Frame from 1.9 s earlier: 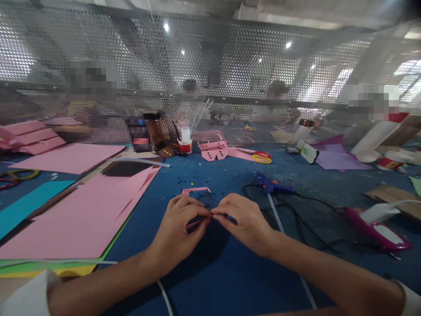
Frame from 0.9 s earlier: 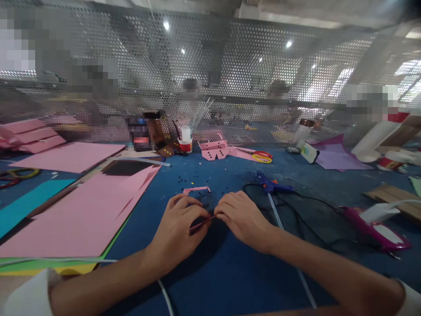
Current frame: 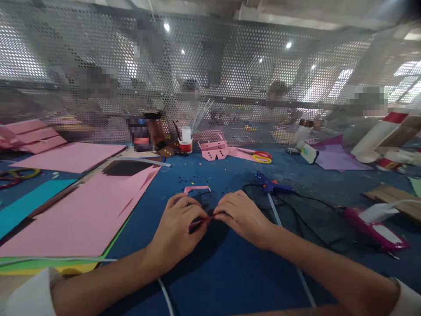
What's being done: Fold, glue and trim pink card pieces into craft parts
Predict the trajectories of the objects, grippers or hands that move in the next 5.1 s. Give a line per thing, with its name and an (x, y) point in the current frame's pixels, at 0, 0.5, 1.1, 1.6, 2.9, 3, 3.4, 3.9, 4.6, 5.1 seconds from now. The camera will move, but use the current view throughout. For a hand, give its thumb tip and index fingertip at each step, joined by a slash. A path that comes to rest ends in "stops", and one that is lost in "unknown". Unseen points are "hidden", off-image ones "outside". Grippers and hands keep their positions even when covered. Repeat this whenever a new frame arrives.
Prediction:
pink card glasses: (197, 222) (197, 221) (190, 217) (200, 224) (206, 222) (207, 223) (213, 224) (216, 226) stops
left hand: (207, 218)/(208, 219) (209, 219)/(209, 219) (185, 184)/(193, 190) (189, 198)/(195, 198) (195, 199)/(192, 191) (195, 200)/(192, 191) (199, 202)/(195, 192) (202, 206)/(199, 194) stops
right hand: (215, 217)/(216, 215) (218, 214)/(218, 216) (221, 208)/(220, 212) (224, 204)/(221, 207) (230, 195)/(237, 208) (227, 200)/(234, 210) (228, 199)/(230, 207) (233, 206)/(234, 209) stops

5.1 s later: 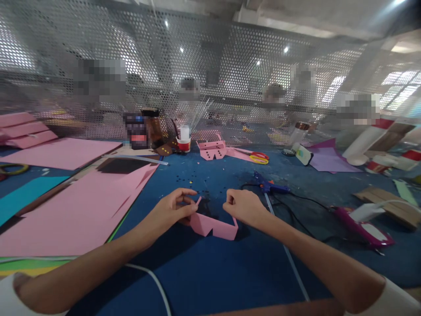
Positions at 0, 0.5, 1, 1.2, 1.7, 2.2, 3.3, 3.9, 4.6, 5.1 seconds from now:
left hand: (200, 204)/(197, 195) (196, 200)/(198, 199) (189, 207)/(197, 202) (189, 206)/(198, 202) (192, 201)/(199, 201) (192, 199)/(194, 204) (186, 209)/(187, 205) (187, 208)/(190, 201) (188, 203)/(189, 201) (191, 205)/(190, 203)

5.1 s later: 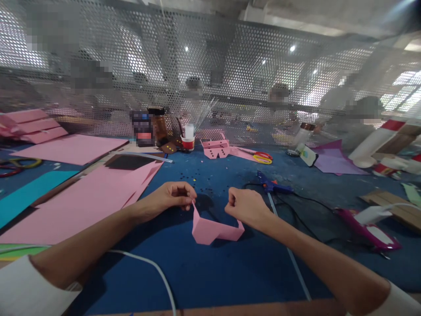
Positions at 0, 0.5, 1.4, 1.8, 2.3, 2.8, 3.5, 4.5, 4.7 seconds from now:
pink card glasses: (216, 230) (216, 228) (216, 226) (217, 210) (219, 214) stops
left hand: (195, 201)/(194, 200) (195, 202)/(194, 200) (195, 200)/(194, 199) (194, 188)/(195, 184) (197, 195)/(198, 191) (197, 196)/(198, 194) (197, 198)/(200, 198) (204, 209)/(205, 213) (208, 190)/(210, 193)
right hand: (234, 205)/(234, 205) (233, 205)/(232, 206) (227, 226)/(227, 226) (228, 206)/(228, 210) (232, 192)/(228, 195) (237, 191)/(237, 196) (230, 196)/(231, 198) stops

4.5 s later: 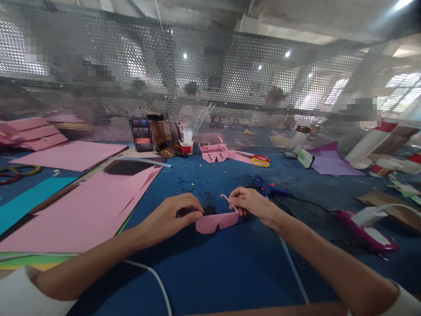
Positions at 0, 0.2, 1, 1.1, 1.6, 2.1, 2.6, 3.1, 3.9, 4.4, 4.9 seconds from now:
left hand: (202, 213)/(203, 217) (206, 194)/(208, 197) (220, 195)/(224, 197) (221, 195)/(224, 197) (220, 196)/(224, 198) (223, 194)/(225, 198) (223, 197)/(224, 199) (223, 196)/(227, 197) (223, 197)/(226, 200) stops

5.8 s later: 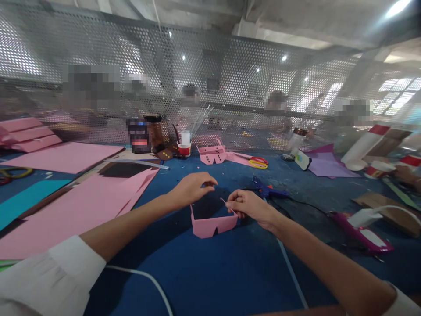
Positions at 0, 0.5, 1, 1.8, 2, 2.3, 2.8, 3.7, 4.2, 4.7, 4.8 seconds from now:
pink card glasses: (214, 223) (214, 224) (214, 223) (216, 223) (213, 223) (212, 220) (206, 199) (200, 193) (200, 195) (204, 209) (204, 209)
blue hot glue gun: (266, 190) (266, 190) (266, 190) (266, 190) (266, 190) (266, 190) (266, 190) (268, 173) (252, 176) (246, 193) (244, 196)
left hand: (213, 188)/(217, 186) (190, 199)/(193, 201) (191, 205)/(194, 206) (199, 222)/(199, 224) (198, 217)/(196, 223) (198, 215)/(196, 219) (188, 197)/(188, 203) (185, 191)/(185, 196) (188, 193)/(186, 199) (193, 204)/(192, 205) (192, 202)/(192, 202)
right hand: (225, 205)/(228, 204) (223, 205)/(228, 205) (224, 205)/(229, 206) (225, 200)/(228, 204) (219, 216)/(222, 217) (220, 214)/(222, 215) (260, 179)/(256, 174) (269, 181)/(267, 173) (246, 191)/(241, 188) (239, 202)/(239, 199) (239, 205)/(239, 202)

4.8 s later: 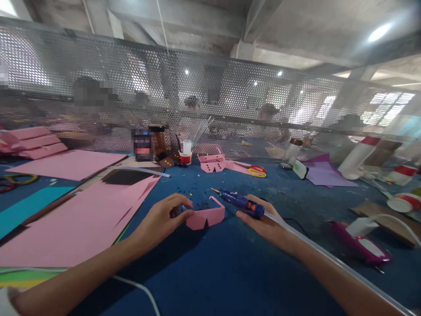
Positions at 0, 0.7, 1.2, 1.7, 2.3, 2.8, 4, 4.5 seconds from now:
blue hot glue gun: (243, 204) (234, 215) (232, 218) (230, 219) (241, 201) (243, 200) stops
left hand: (193, 210)/(192, 210) (202, 213)/(206, 212) (202, 214)/(206, 213) (201, 213)/(205, 215) (199, 206)/(196, 211) (193, 197)/(189, 204) (185, 190)/(180, 195) unknown
right hand: (239, 213)/(239, 210) (237, 225)/(229, 215) (235, 228)/(226, 216) (235, 230)/(225, 217) (238, 210)/(237, 207) stops

